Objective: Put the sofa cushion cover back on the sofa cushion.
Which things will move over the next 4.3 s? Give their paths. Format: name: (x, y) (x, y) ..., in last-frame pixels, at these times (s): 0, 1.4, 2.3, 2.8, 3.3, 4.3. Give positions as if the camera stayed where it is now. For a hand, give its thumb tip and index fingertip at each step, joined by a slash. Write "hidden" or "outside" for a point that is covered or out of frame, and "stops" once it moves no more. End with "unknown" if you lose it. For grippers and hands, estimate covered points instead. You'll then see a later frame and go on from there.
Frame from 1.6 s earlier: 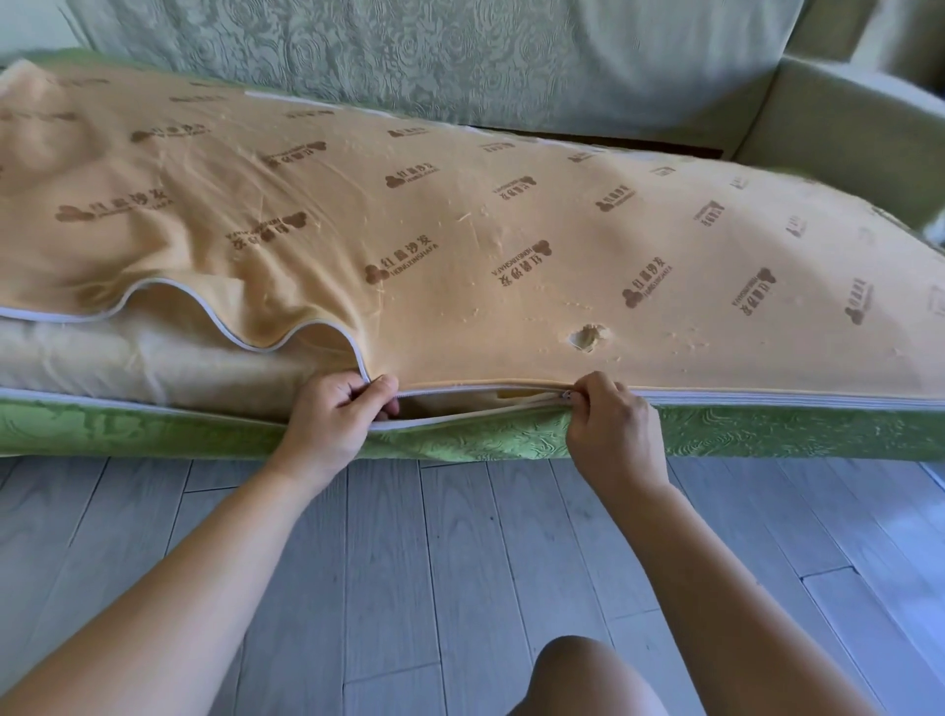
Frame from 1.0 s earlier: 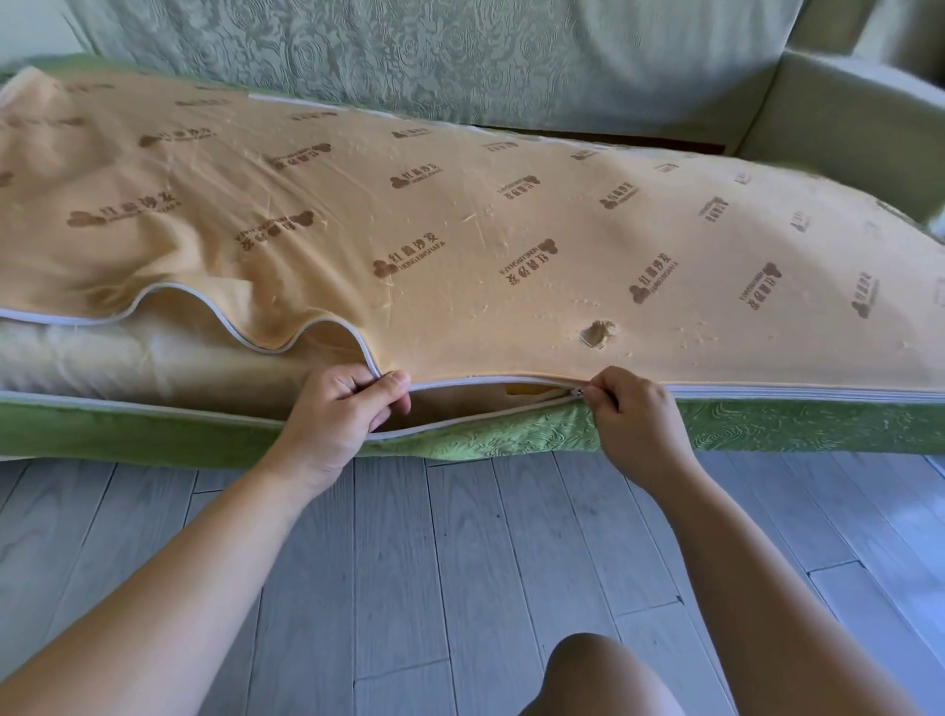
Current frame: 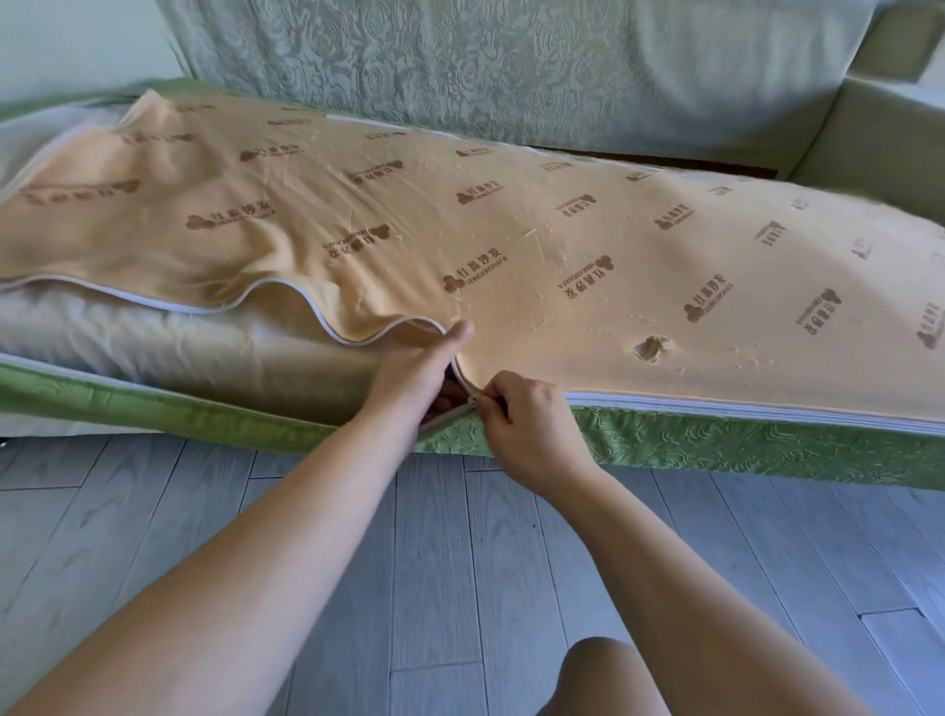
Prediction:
sofa cushion in green and tan zippered cover: (509, 281) (474, 286) (446, 294) (425, 274) (388, 282) (347, 246)
left hand: (473, 325)/(463, 367) (332, 391)/(322, 405) (319, 373)/(303, 389) (234, 325)/(223, 353) (228, 363)/(210, 387) (119, 360)/(58, 366)
right hand: (481, 392)/(489, 408) (428, 389)/(439, 407) (302, 390)/(315, 404) (281, 378)/(293, 394) (234, 387)/(247, 401) (130, 362)/(144, 381)

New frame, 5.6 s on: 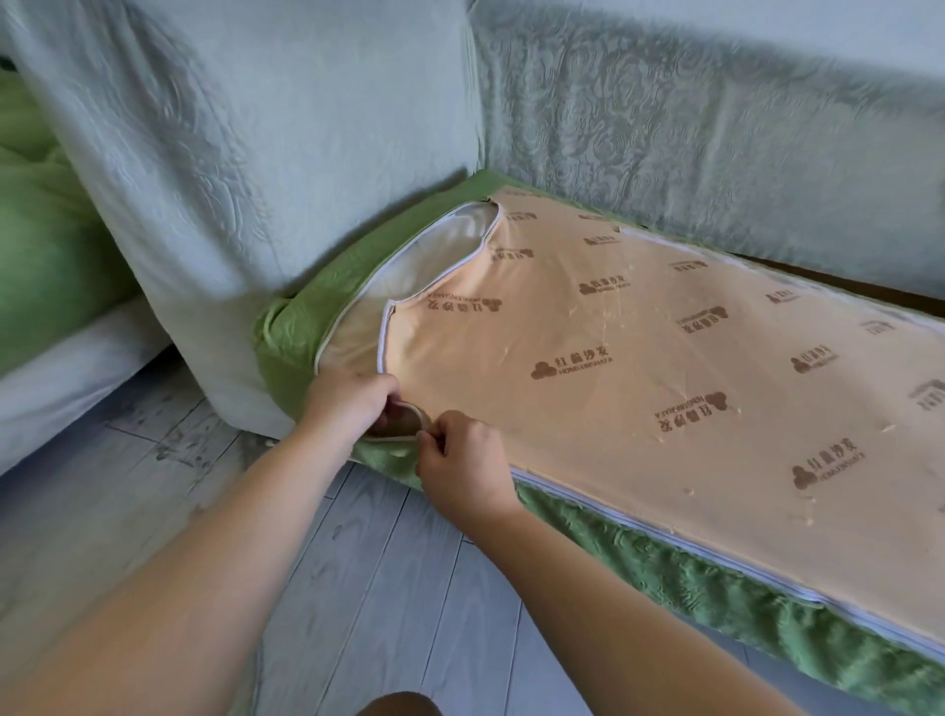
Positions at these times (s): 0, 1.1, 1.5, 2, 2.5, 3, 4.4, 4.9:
sofa cushion in green and tan zippered cover: (709, 413) (637, 391) (636, 377) (618, 338) (602, 321) (607, 305) (617, 253) (629, 247)
left hand: (395, 388)/(390, 406) (343, 359)/(321, 370) (307, 393)/(302, 378) (335, 391)/(339, 411) (320, 382)/(319, 413) (327, 380)/(316, 412) (369, 302)/(353, 319) (418, 257)/(398, 264)
right hand: (429, 433)/(433, 451) (328, 395)/(319, 420) (326, 371)/(314, 385) (325, 360)/(324, 364) (317, 358)/(311, 351) (341, 314)/(347, 322) (412, 255)/(424, 256) (426, 245)/(438, 246)

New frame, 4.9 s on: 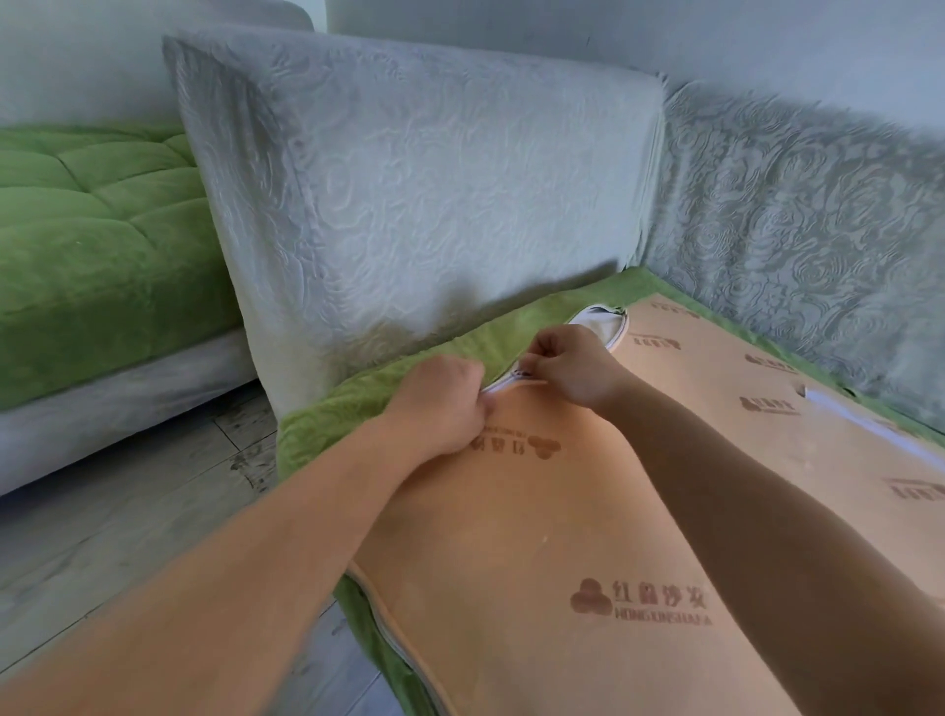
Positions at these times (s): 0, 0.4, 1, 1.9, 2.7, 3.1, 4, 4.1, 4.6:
sofa cushion in green and tan zippered cover: (820, 495) (832, 485) (827, 466) (821, 458) (825, 465) outside stops
left hand: (497, 381)/(474, 380) (494, 382)/(478, 391) (557, 336)/(548, 333) (609, 337)/(572, 318) (616, 338)/(605, 323) (651, 387)/(631, 350) outside outside unknown
right hand: (516, 364)/(528, 373) (565, 336)/(577, 341) (578, 321)/(591, 327) (620, 298)/(619, 304) (626, 313)/(632, 311) (641, 360)/(652, 342) outside unknown

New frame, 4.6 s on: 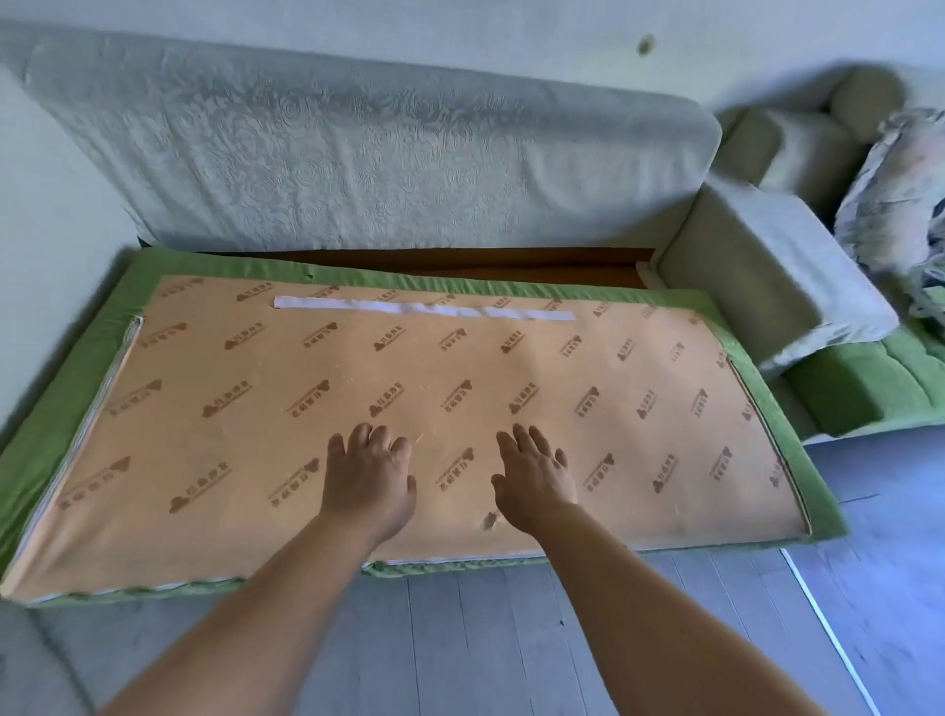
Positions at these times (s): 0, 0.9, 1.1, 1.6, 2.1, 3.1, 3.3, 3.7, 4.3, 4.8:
sofa cushion in green and tan zippered cover: (421, 413) (421, 413) (431, 407) (428, 408) (445, 427) (511, 447) (503, 390) (488, 329) (505, 317) (507, 316)
left hand: (410, 464)/(400, 441) (465, 561)/(442, 516) (442, 563)/(445, 522) (428, 577)/(434, 558) (472, 543)/(464, 534) (606, 397)/(552, 365) (567, 276)/(519, 259) (490, 129)/(470, 135) (607, 152)/(539, 139) (612, 135)/(558, 164)
right hand: (496, 471)/(500, 430) (505, 592)/(517, 517) (500, 576)/(512, 516) (514, 546)/(511, 535) (541, 553)/(546, 526) (678, 403)/(688, 355) (640, 281)/(654, 246) (615, 147)/(607, 118) (631, 166)/(635, 141) (634, 167)/(647, 157)

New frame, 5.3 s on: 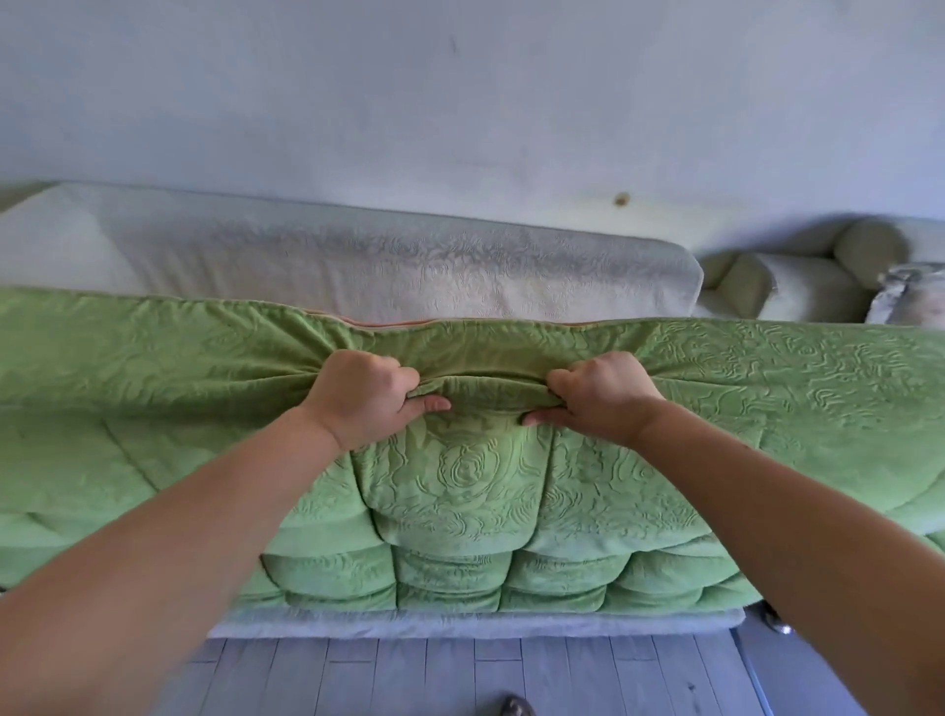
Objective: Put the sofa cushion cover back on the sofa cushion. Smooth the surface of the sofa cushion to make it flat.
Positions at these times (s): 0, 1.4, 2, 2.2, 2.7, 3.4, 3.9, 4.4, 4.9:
sofa cushion in green and tan zippered cover: (413, 495) (436, 489) (428, 434) (422, 428) (416, 422) (416, 422) (416, 422) (437, 431) (458, 447)
left hand: (454, 388)/(387, 399) (484, 302)/(436, 313) (481, 258)/(449, 276) (479, 262)/(447, 276) (519, 300)/(507, 313) (581, 394)/(572, 404) (593, 576)/(580, 550) (537, 596)/(542, 546) (565, 571)/(577, 580)
right hand: (522, 414)/(563, 393) (547, 328)/(563, 317) (546, 288)/(554, 297) (540, 285)/(545, 282) (553, 319)/(553, 306) (624, 414)/(625, 403) (648, 567)/(636, 532) (597, 572)/(594, 549) (630, 589)/(629, 584)

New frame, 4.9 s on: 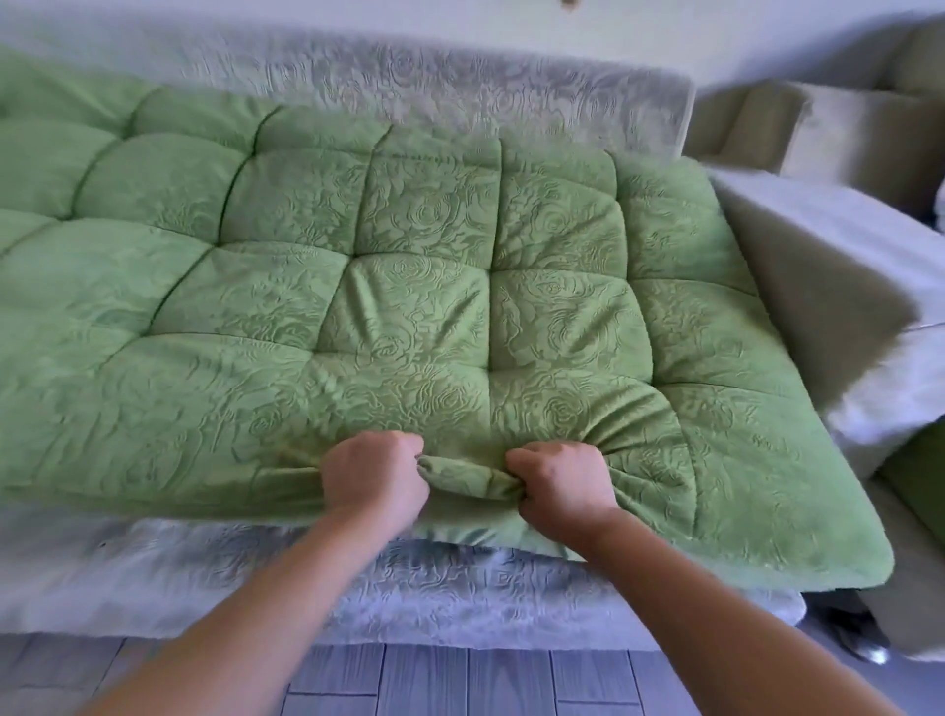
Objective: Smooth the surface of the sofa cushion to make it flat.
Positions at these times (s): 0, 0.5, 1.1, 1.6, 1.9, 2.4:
sofa cushion in green and tan zippered cover: (281, 303) (304, 369) (306, 363) (401, 376) stops
left hand: (389, 460)/(406, 471) (450, 480)/(467, 497) (499, 422)/(482, 394) (672, 377)/(643, 343) (656, 436)/(627, 422) (601, 303)/(568, 275)
right hand: (539, 506)/(534, 492) (607, 506)/(603, 502) (562, 390)/(565, 363) (680, 380)/(711, 348) (661, 420)/(684, 389) (667, 337)/(664, 310)

